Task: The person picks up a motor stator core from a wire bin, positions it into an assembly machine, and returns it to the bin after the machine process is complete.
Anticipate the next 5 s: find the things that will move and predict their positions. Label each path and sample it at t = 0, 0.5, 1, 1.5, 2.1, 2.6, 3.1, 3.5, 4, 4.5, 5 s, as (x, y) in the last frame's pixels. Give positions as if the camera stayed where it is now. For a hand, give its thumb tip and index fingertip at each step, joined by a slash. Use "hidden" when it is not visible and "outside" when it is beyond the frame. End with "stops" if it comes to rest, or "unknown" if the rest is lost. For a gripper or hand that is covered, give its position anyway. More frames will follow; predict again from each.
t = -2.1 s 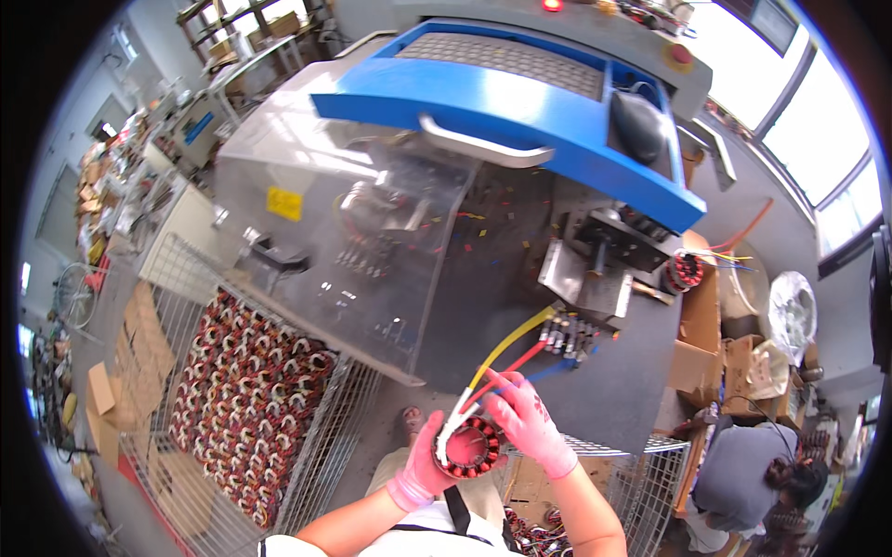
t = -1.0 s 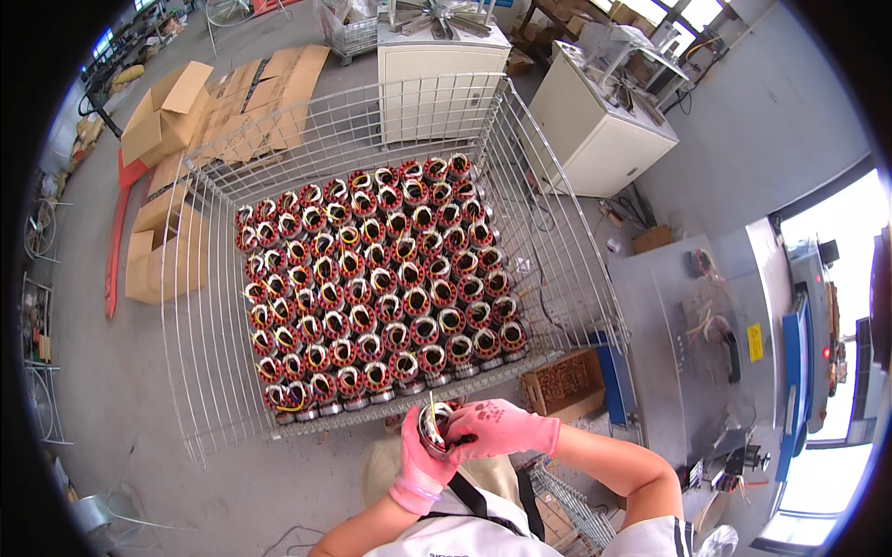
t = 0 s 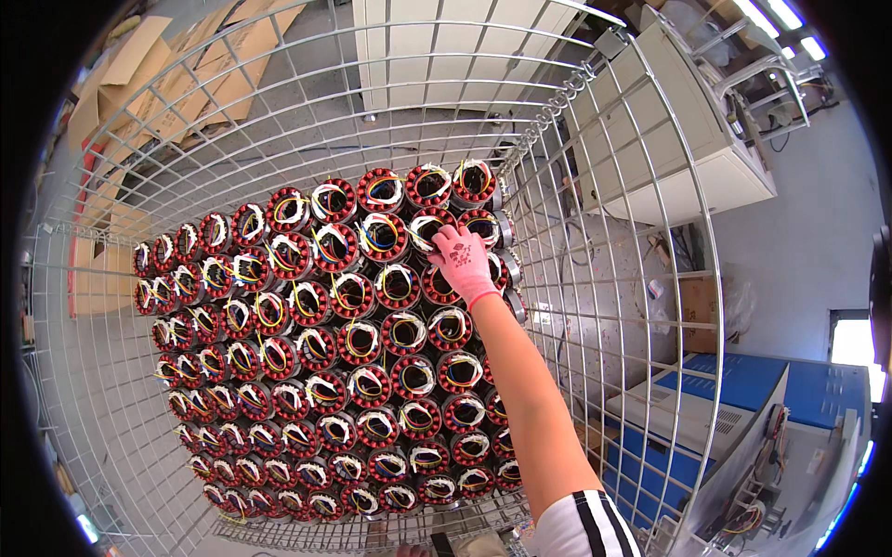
left hand: (400, 528)/(414, 516) (402, 522)/(416, 511) (401, 520)/(415, 510) (396, 521)/(410, 511) (406, 538)/(417, 525) outside outside outside outside outside outside
right hand: (432, 259)/(437, 242) (425, 258)/(443, 208) (421, 253)/(449, 205) (413, 246)/(454, 205) (414, 256)/(468, 212) outside/(526, 549) outside outside outside outside unknown

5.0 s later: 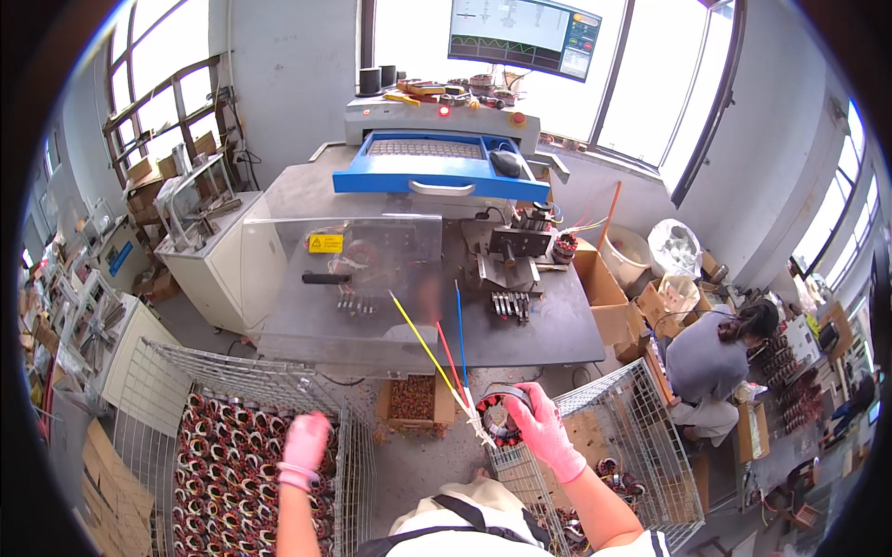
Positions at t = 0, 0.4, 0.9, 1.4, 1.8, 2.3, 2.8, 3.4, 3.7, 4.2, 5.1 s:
red stator core with lead wires: (503, 415) (534, 364) (511, 277) (503, 261) stops
left hand: (324, 425)/(317, 426) (483, 309)/(483, 317) (491, 316)/(488, 312) (496, 303)/(493, 297) (508, 343)/(504, 324) (506, 346)/(502, 329) (499, 271)/(508, 279) (498, 356)/(494, 334) (444, 265)/(448, 268) (509, 336)/(498, 313) (494, 378)/(491, 359)
right hand: (506, 403)/(512, 395) (535, 357)/(541, 344) (509, 282)/(513, 266) (501, 279)/(503, 283) (504, 296)/(506, 296) (500, 305)/(503, 300) (488, 270)/(483, 278) (496, 301)/(501, 297) (497, 292)/(501, 292) (498, 291)/(501, 294) (442, 341)/(435, 328)

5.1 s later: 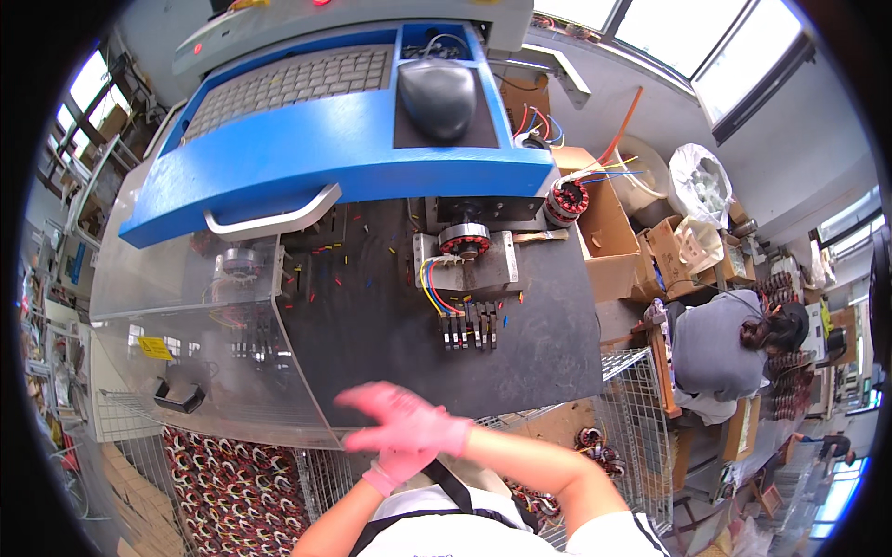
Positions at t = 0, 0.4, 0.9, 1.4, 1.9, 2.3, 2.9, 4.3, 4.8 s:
red stator core with lead wires: (241, 262) (241, 262) (241, 262) (241, 262) (251, 254) (247, 454) outside (200, 500) (180, 414)
clear sliding safety cover with yellow label: (198, 341) (291, 340) (508, 292) (440, 348) stops
left hand: (444, 438)/(439, 412) (378, 494)/(376, 476) (274, 416)/(256, 396) (271, 374)/(260, 352) (281, 368)/(268, 342) (220, 450)/(238, 418) outside/(278, 535) (238, 539)/(231, 521) (317, 524)/(315, 510)
right hand: (353, 436)/(347, 398) (432, 442)/(430, 434) (648, 373)/(640, 361) (226, 381)/(213, 343) (252, 260)/(245, 236) (238, 417)/(232, 390) (245, 503)/(245, 499) (219, 506)/(223, 500) (193, 417)/(189, 414)

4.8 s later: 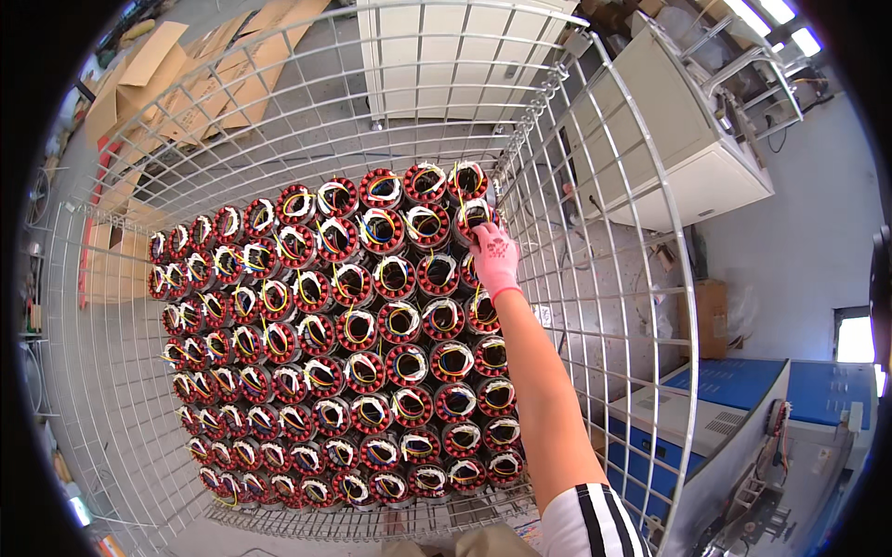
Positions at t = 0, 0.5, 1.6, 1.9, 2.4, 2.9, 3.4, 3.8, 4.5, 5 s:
left hand: (399, 550)/(413, 534) (403, 544)/(417, 529) outside outside unknown
right hand: (473, 248)/(475, 235) (464, 242)/(466, 228) outside (464, 524)/(483, 507) (511, 280)/(511, 243) (474, 209)/(476, 207) (457, 216)/(468, 210) (453, 230)/(468, 228) (451, 325)/(462, 312) outside

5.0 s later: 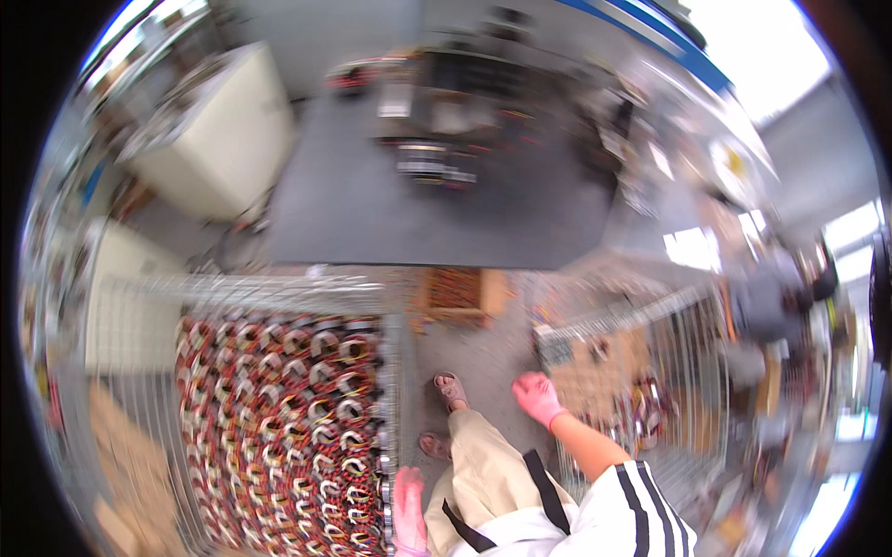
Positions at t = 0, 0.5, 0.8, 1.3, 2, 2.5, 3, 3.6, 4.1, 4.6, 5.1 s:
red stator core with lead wires: (599, 351) (599, 351) (599, 351) (585, 362) (665, 407) (647, 452) (611, 317) (452, 139) (441, 91) stops
left hand: (412, 487)/(407, 469) (599, 384)/(593, 351) (617, 332)/(617, 308) (612, 336)/(616, 307) (653, 369)/(643, 365) (342, 436)/(380, 460) (516, 290)/(486, 261) (378, 204)/(378, 195) (407, 165)/(406, 160) (442, 220)/(436, 190) (420, 183)/(413, 165)
right hand: (515, 388)/(518, 388) (629, 427)/(623, 430) (605, 370)/(604, 368) (585, 354)/(584, 349) (668, 397)/(653, 393) (655, 436)/(649, 412) (625, 301)/(614, 274) (453, 143)/(465, 125) (443, 102)/(453, 93) (438, 145)/(441, 148) (429, 154)/(435, 154)

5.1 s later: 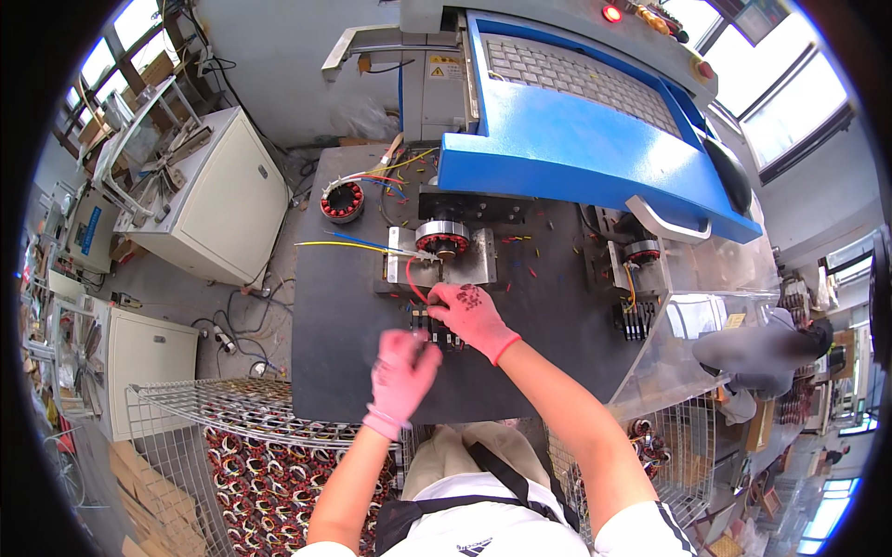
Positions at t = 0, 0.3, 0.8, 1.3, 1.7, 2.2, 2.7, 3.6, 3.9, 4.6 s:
clear sliding safety cover with yellow label: (701, 331) (701, 331) (701, 331) (701, 331) (701, 331) (701, 331) (701, 331) (582, 304) (550, 298) (426, 320)
left hand: (422, 348)/(413, 328) (328, 261)/(379, 251) (432, 378)/(425, 347) (343, 280)/(349, 272) (419, 352)/(421, 327) (427, 378)/(415, 346) (426, 382)/(412, 349) (457, 412)/(435, 401) (537, 445)/(522, 435) (609, 431)/(606, 409)
right hand: (427, 308)/(433, 302) (400, 278)/(391, 297) (427, 304)/(434, 299) (422, 308)/(429, 300) (398, 289)/(400, 310) (424, 304)/(428, 304) (415, 307)/(422, 302) unknown

